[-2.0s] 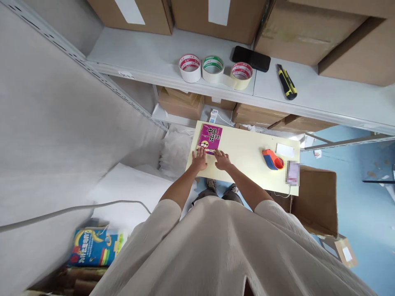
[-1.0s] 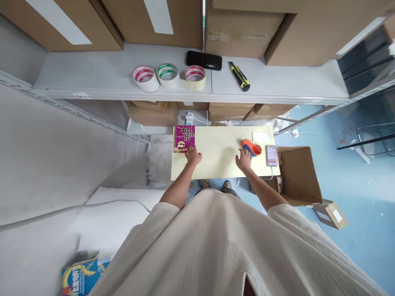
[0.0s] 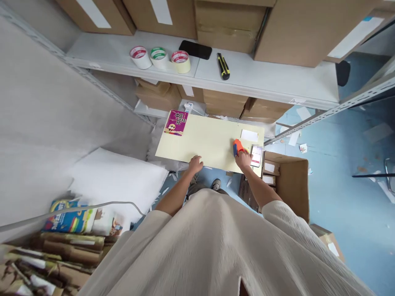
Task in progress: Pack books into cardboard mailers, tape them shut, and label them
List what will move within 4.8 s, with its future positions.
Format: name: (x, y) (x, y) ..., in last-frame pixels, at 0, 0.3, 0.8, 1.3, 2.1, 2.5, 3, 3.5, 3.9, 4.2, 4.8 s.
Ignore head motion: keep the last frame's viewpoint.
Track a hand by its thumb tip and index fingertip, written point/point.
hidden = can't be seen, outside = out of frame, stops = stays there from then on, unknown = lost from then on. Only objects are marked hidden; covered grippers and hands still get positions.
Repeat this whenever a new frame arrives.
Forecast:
white foam wrap sheet: hidden hidden hidden (123, 178) (125, 177) (152, 154) (182, 149) (189, 147) (184, 147) (179, 144) (179, 144)
left hand: (201, 162)/(202, 157) (188, 166)/(188, 161) (151, 187)/(150, 180) (143, 196)/(144, 187) (141, 186)/(136, 177) (164, 165)/(162, 156) (186, 157)/(184, 149) (187, 159)/(185, 148) (179, 149)/(175, 139) stops
right hand: (238, 156)/(237, 153) (221, 152)/(223, 149) (172, 171)/(172, 168) (167, 174)/(170, 170) (175, 159)/(174, 159) (199, 147)/(196, 146) (220, 140)/(217, 140) (221, 140)/(219, 136) (203, 140)/(202, 140) (186, 132)/(188, 132) (179, 127)/(182, 128)

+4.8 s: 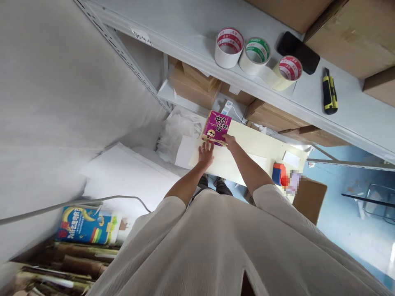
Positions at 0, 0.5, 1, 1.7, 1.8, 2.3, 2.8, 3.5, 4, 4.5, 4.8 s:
purple book: (217, 128) (223, 122) (244, 150) (242, 155) (242, 155) (242, 155) (242, 155) (240, 155) (239, 156) (250, 161) (256, 160)
white foam wrap sheet: (221, 161) (221, 161) (221, 161) (221, 161) (227, 153) (228, 153) (230, 154) (230, 153) (231, 153) (248, 159) (259, 162)
left hand: (213, 157)/(213, 142) (212, 156)/(212, 141) (218, 160)/(217, 148) (232, 166)/(237, 157) (236, 169)/(242, 159) (239, 172)/(245, 162) (239, 170)/(244, 158) (229, 157)/(236, 152) (230, 163)/(234, 156) (245, 164)/(243, 157) (254, 167)/(249, 161)
right hand: (219, 133)/(220, 134) (228, 130)/(227, 130) (246, 155)/(247, 157) (251, 166)/(253, 163) (254, 169)/(260, 166) (254, 169)/(260, 168) (255, 169)/(259, 168) (231, 167)/(230, 163) (242, 160)/(242, 160) (251, 162)/(254, 164) (259, 156)/(255, 163)

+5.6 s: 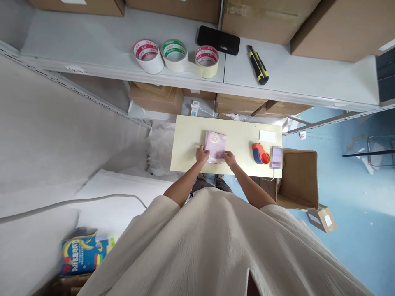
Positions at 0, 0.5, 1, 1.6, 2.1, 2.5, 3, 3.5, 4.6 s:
purple book: (215, 147) (216, 146) (209, 144) (204, 146) (189, 131) (188, 131) (193, 132) stops
white foam wrap sheet: (215, 147) (216, 146) (210, 144) (204, 146) (189, 131) (188, 131) (193, 132) stops
left hand: (208, 151)/(205, 147) (210, 155)/(206, 147) (200, 144)/(202, 145) (199, 155)/(196, 148) (190, 149)/(190, 139) (192, 152)/(192, 140) (201, 160)/(199, 149) (192, 190)/(182, 180) outside
right hand: (220, 153)/(222, 152) (223, 151)/(224, 153) (218, 145)/(219, 147) (214, 151)/(214, 151) (195, 137)/(196, 135) (198, 137)/(199, 137) (212, 151)/(214, 150) (201, 177)/(204, 175) outside/(137, 291)

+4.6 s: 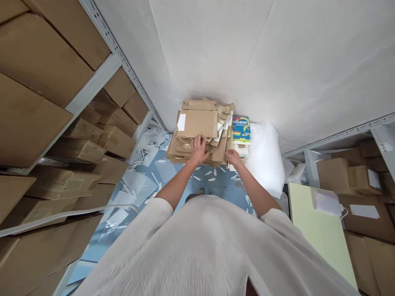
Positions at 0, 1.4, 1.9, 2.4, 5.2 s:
cardboard mailer box with white labels: (220, 144) (233, 142) (246, 137) (270, 136) outside
left hand: (207, 153)/(206, 138) (211, 149)/(217, 140) (208, 147)/(212, 138) (222, 154)/(227, 142) outside/(374, 212)
right hand: (222, 153)/(226, 152) (248, 148)/(249, 147) (270, 148)/(270, 148) (300, 162)/(299, 159) unknown

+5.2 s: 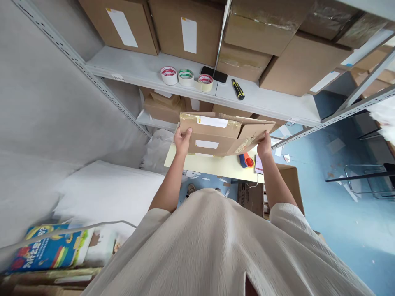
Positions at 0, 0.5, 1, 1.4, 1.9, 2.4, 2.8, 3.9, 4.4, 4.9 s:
orange and blue tape dispenser: (246, 160) (246, 160) (246, 160) (246, 160) (246, 160) (246, 160) (246, 160) (251, 152) (241, 124) (233, 125)
left hand: (191, 127)/(187, 127) (200, 130)/(196, 131) (205, 135)/(198, 127) (205, 142)/(207, 137) (202, 125)/(203, 130) (213, 129)/(211, 111) (223, 136)/(220, 120) (220, 139)/(219, 128) (221, 139)/(221, 128) (221, 117)/(221, 116)

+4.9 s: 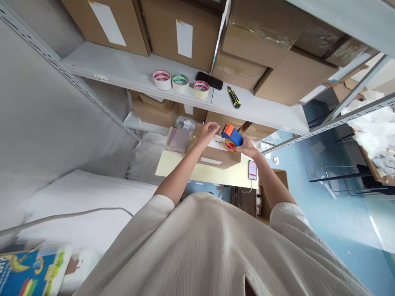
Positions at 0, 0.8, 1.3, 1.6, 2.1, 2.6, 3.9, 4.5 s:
orange and blue tape dispenser: (230, 135) (217, 136) (212, 135) (211, 135) (211, 135) (210, 135) hidden (249, 155)
left hand: (218, 127)/(217, 125) (190, 129)/(181, 125) (186, 134)/(180, 129) (193, 138)/(189, 135) (192, 139)/(196, 134) (208, 148)/(201, 123) (204, 148)/(198, 127) (210, 148)/(198, 125)

